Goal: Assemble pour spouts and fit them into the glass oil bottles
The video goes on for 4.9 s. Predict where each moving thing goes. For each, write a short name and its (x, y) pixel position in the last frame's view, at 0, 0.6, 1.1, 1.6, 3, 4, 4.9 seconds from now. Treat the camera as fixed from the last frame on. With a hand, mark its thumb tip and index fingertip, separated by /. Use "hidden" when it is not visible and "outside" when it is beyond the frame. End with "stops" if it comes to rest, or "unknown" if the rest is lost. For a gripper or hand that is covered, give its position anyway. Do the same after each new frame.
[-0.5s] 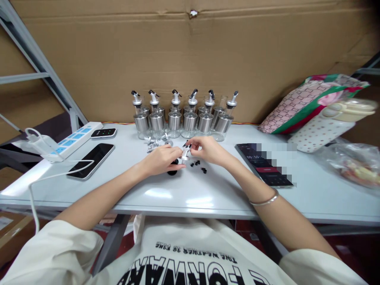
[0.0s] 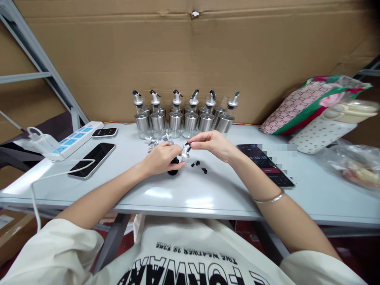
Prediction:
silver pour spout with black tip: (185, 153) (185, 152) (185, 152) (186, 153) (190, 140) (189, 139) (187, 142)
black ribbed round stopper: hidden hidden hidden hidden (169, 153) (181, 143) (182, 145)
left hand: (185, 162)/(181, 156) (185, 161)/(182, 154) (186, 161)/(183, 154) (186, 163)/(184, 156) (172, 155)/(184, 140) (173, 144)/(174, 147) (174, 147)/(175, 147)
right hand: (190, 147)/(188, 143) (189, 137)/(185, 143) (192, 148)/(182, 143) (194, 147)/(186, 144) (191, 134)/(190, 137) (192, 134)/(192, 137) (189, 136)/(188, 137)

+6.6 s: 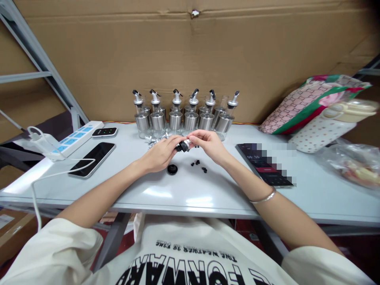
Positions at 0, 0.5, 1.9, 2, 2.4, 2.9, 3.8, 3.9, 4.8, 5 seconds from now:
silver pour spout with black tip: (187, 143) (185, 147) (182, 145) (182, 145) (181, 145) (181, 145) (182, 145) (181, 145) (179, 148) (178, 148)
left hand: (175, 150)/(187, 139) (173, 156)/(184, 145) (170, 153)/(179, 142) (170, 153)/(178, 141) (172, 156)/(178, 142) (172, 154)/(179, 142) (175, 152)/(185, 141) (176, 152)/(185, 143) (175, 159)/(186, 142) (175, 159)/(185, 142)
right hand: (188, 137)/(188, 139) (185, 140)/(185, 142) (181, 157)/(183, 142) (181, 156)/(183, 141) (181, 154)/(182, 142) (180, 153)/(182, 142) (180, 152)/(186, 146) (180, 154)/(183, 148) (183, 157)/(180, 150) (183, 158)/(180, 149)

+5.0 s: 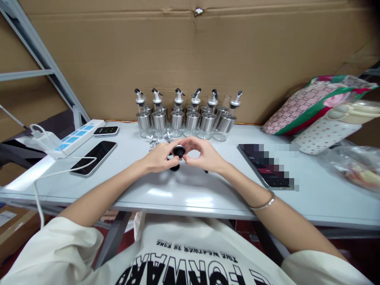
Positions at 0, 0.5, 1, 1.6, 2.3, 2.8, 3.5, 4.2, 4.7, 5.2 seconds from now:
silver pour spout with black tip: (180, 147) (180, 148) (181, 146) (180, 140) (179, 138) (179, 141) (179, 146) stops
thin black spout lever: hidden hidden hidden hidden hidden hidden (201, 151) (189, 138) (187, 139) (185, 140)
left hand: (176, 158)/(187, 142) (178, 158)/(187, 149) (176, 155)/(187, 145) (176, 152)/(180, 139) (176, 146)/(181, 142) (177, 149)/(180, 147) (176, 152)/(181, 151) (177, 153)/(180, 148) (178, 156)/(185, 136) (179, 154)/(186, 135)
right hand: (185, 158)/(182, 149) (184, 158)/(186, 152) (185, 156)/(187, 150) (181, 155)/(187, 146) (192, 141)/(187, 143) (198, 153)/(193, 155) (206, 152)/(206, 153) (188, 144)/(196, 140) (188, 145)/(190, 143) (189, 144)/(190, 145)

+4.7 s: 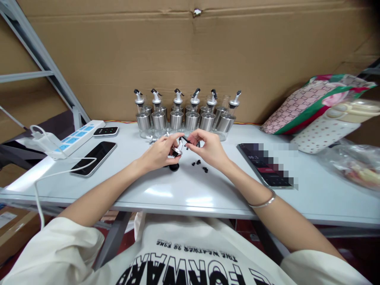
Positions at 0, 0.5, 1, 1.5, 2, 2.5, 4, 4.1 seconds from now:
thin black spout lever: (186, 139) (185, 140) (184, 140) (182, 140) (185, 145) (188, 147) (185, 146) (185, 145)
right hand: (187, 145)/(190, 143) (189, 144)/(190, 145) (188, 144)/(189, 146) (182, 148)/(187, 144) (186, 146)/(188, 147) (189, 152)/(183, 148) (189, 152)/(182, 150) (188, 150)/(180, 147)

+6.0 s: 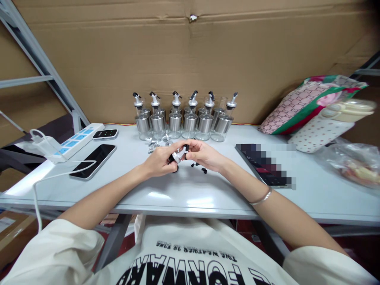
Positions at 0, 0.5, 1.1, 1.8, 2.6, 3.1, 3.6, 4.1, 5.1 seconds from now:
black ribbed round stopper: (172, 158) (175, 157) (174, 163) (185, 165) hidden hidden hidden hidden hidden
right hand: (186, 158)/(180, 149) (186, 155)/(180, 151) (183, 163)/(176, 157) (183, 147)/(181, 156) (183, 144)/(189, 156) (187, 142)/(190, 153) (188, 144)/(187, 151) (189, 148)/(189, 152) (190, 143)/(186, 146)

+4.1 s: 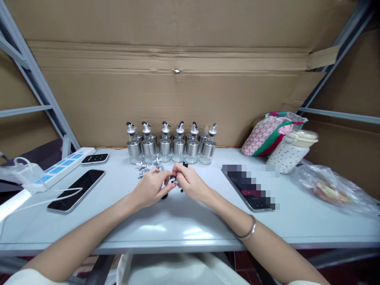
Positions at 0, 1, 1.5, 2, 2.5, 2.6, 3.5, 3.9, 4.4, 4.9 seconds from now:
left hand: (173, 182)/(171, 181) (175, 182)/(174, 180) (175, 186)/(172, 191) (174, 185)/(174, 184) (174, 184)/(172, 188) (174, 184)/(171, 189) (173, 179)/(167, 184) (174, 182)/(169, 186) (173, 180)/(172, 184) (173, 181)/(168, 185)
right hand: (177, 174)/(177, 178) (178, 169)/(175, 172) (181, 178)/(176, 172) (180, 175)/(175, 167) (178, 175)/(174, 169) (178, 176)/(174, 169) (172, 170)/(175, 168) (172, 170)/(174, 170) (174, 166)/(175, 169) (172, 171)/(174, 171)

